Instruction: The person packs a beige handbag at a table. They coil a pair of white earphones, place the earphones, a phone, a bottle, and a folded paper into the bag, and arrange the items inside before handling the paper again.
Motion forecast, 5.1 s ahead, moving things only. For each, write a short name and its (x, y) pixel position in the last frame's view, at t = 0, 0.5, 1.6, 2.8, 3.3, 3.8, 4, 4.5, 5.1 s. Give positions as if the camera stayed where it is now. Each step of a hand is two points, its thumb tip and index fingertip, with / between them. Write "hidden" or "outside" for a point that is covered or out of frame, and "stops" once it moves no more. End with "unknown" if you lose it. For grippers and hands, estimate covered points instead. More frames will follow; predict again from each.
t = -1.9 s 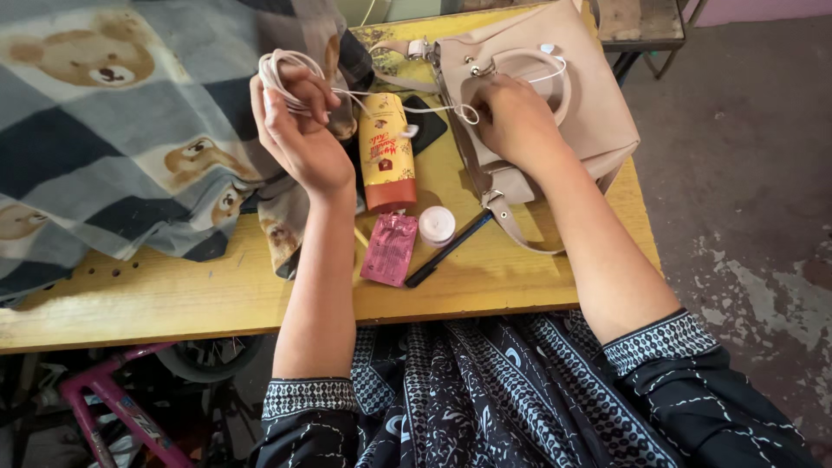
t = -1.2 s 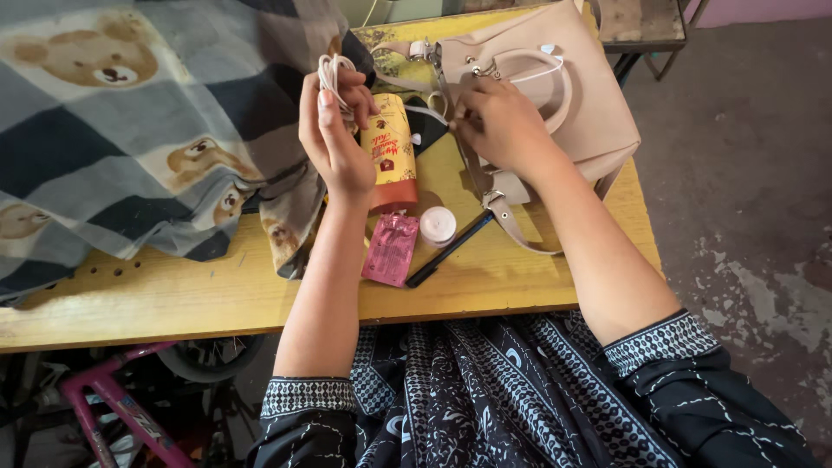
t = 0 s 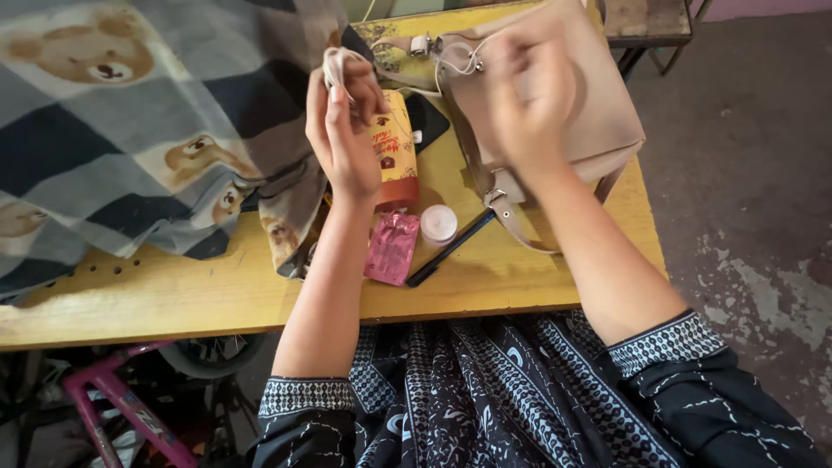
white wired earphones: (343, 72) (402, 92) (407, 95) (406, 86) (407, 89) (411, 95) (410, 92) (401, 104) (410, 106)
left hand: (331, 91)/(362, 68) (367, 99)/(403, 106) (366, 98)/(399, 106) (363, 96)/(395, 102) (370, 95)/(403, 104) (379, 96)/(408, 112) (382, 94)/(412, 112) (368, 96)/(398, 111) (384, 105)/(409, 127)
right hand: (492, 53)/(498, 48) (430, 126)/(421, 109) (426, 144)/(420, 115) (455, 90)/(461, 80) (468, 96)/(470, 80) (501, 56)/(500, 55) (515, 47)/(516, 44) (457, 87)/(452, 88) (505, 41)/(505, 36)

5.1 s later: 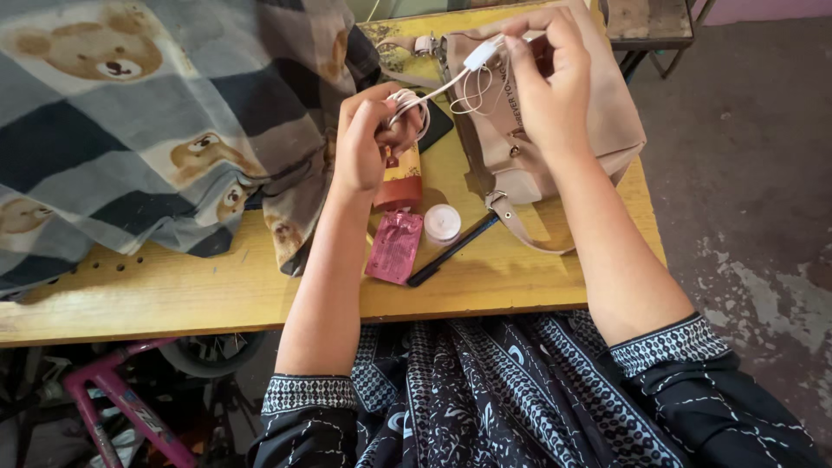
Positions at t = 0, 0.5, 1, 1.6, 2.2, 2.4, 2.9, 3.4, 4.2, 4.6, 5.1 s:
white wired earphones: (413, 104) (417, 102) (407, 91) (440, 111) (422, 105) (430, 100) (436, 101) (435, 105) (442, 100) (442, 105) (436, 102)
left hand: (387, 103)/(412, 125) (384, 98)/(414, 115) (375, 86)/(410, 96) (432, 107)/(442, 131) (402, 92)/(428, 126) (406, 95)/(430, 113) (417, 105)/(423, 94) (410, 85)/(427, 106) (413, 95)/(435, 103) (424, 92)/(434, 118) (403, 84)/(419, 109)
right hand: (509, 39)/(509, 34) (474, 128)/(458, 110) (467, 120)/(463, 110) (461, 96)/(453, 91) (442, 115)/(430, 101) (440, 108)/(433, 100) (454, 110)/(440, 87) (451, 113)/(442, 94) (456, 103)/(447, 90) (448, 104)/(439, 95) (441, 102)/(432, 90)

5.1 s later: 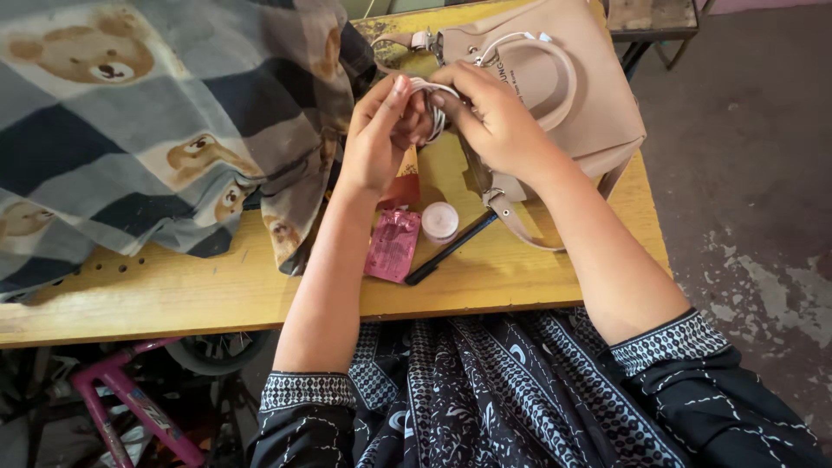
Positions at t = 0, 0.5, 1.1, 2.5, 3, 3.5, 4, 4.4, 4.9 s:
white wired earphones: (432, 99) (423, 99) (415, 97) (438, 106) (423, 103) (414, 107) (407, 98) (407, 94) (407, 88)
left hand: (398, 81)/(415, 107) (386, 73)/(402, 101) (390, 80)/(413, 73) (419, 97)/(432, 106) (407, 78)/(424, 101) (402, 79)/(421, 90) (381, 73)/(410, 66) (390, 75)/(411, 66) (375, 81)/(394, 87)
right hand: (436, 100)/(428, 87) (445, 87)/(442, 91) (443, 99)/(431, 87) (444, 84)/(449, 71) (441, 93)/(440, 80) (438, 101)/(441, 93) (442, 114)/(426, 84) (437, 114)/(427, 89) (423, 121)/(420, 89)

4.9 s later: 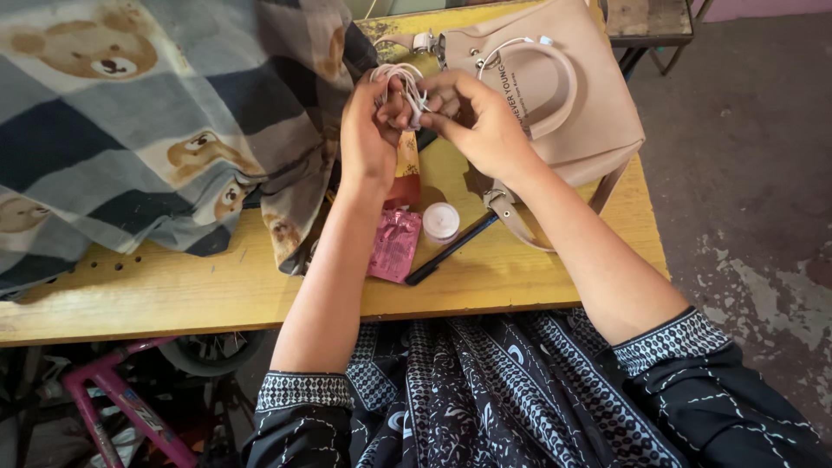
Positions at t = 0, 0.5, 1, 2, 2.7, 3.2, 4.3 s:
white wired earphones: (408, 88) (414, 94) (419, 92) (406, 85) (409, 84) (391, 77) (428, 102)
left hand: (376, 80)/(395, 87) (377, 84)/(392, 94) (390, 86)/(404, 83) (378, 73)/(399, 61) (374, 71)/(403, 58) (383, 76)/(396, 53) (414, 96)/(431, 89)
right hand: (424, 121)/(421, 89) (419, 127)/(415, 105) (423, 119)/(428, 107) (429, 105)/(427, 75) (441, 111)/(433, 80) (424, 143)/(417, 124) (438, 92)/(435, 76)

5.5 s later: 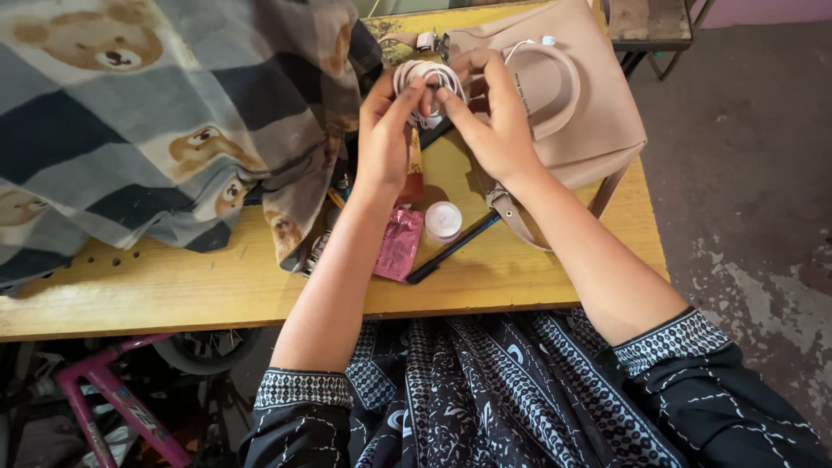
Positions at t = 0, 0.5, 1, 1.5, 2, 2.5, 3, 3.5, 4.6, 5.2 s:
left hand: (417, 82)/(430, 82) (409, 87)/(422, 82) (403, 86)/(414, 84) (433, 99)/(428, 79) (436, 97)/(428, 87) (418, 84)/(432, 84) (415, 92)/(413, 105) (408, 81)/(424, 81) (408, 71)/(418, 63) (427, 100)/(437, 96)
right hand: (443, 96)/(456, 70) (440, 109)/(447, 84) (436, 119)/(438, 82) (447, 110)/(446, 84) (450, 105)/(450, 85) (454, 98)/(451, 84) (474, 79)/(458, 95) (466, 93)/(475, 78) (443, 124)/(452, 107) (453, 89)/(462, 81)

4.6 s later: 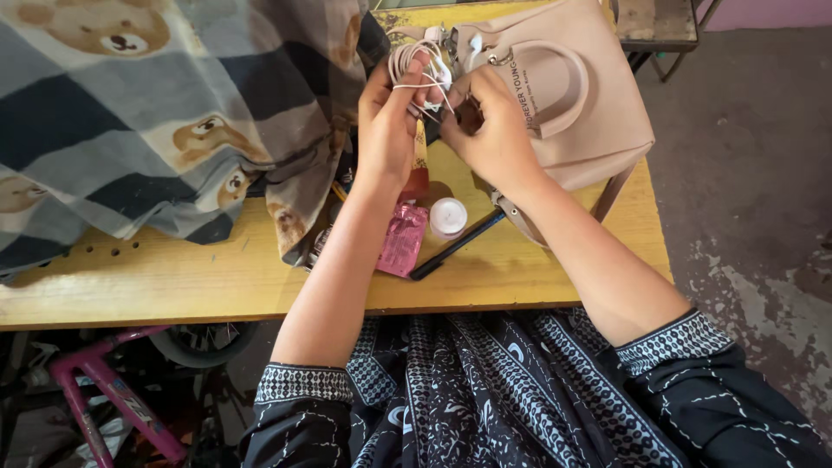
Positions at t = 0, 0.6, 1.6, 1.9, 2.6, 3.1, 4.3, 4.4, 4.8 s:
white wired earphones: (426, 75) (435, 98) (430, 87) (424, 84) (418, 93) (399, 75) (441, 96) (436, 86) (424, 77)
left hand: (416, 66)/(425, 58) (434, 96)/(444, 91) (413, 87)/(429, 90) (390, 72)/(412, 78) (376, 54)/(398, 89) (386, 62)/(398, 46) (410, 80)/(444, 78) (407, 75)/(438, 58) (396, 69)/(421, 44)
right hand: (450, 120)/(460, 103) (461, 84)/(470, 77) (457, 89)/(459, 76) (452, 94)/(456, 61) (444, 100)/(444, 92) (441, 144)/(430, 134) (464, 86)/(451, 84) (461, 96)/(450, 91) (463, 100)/(461, 77)

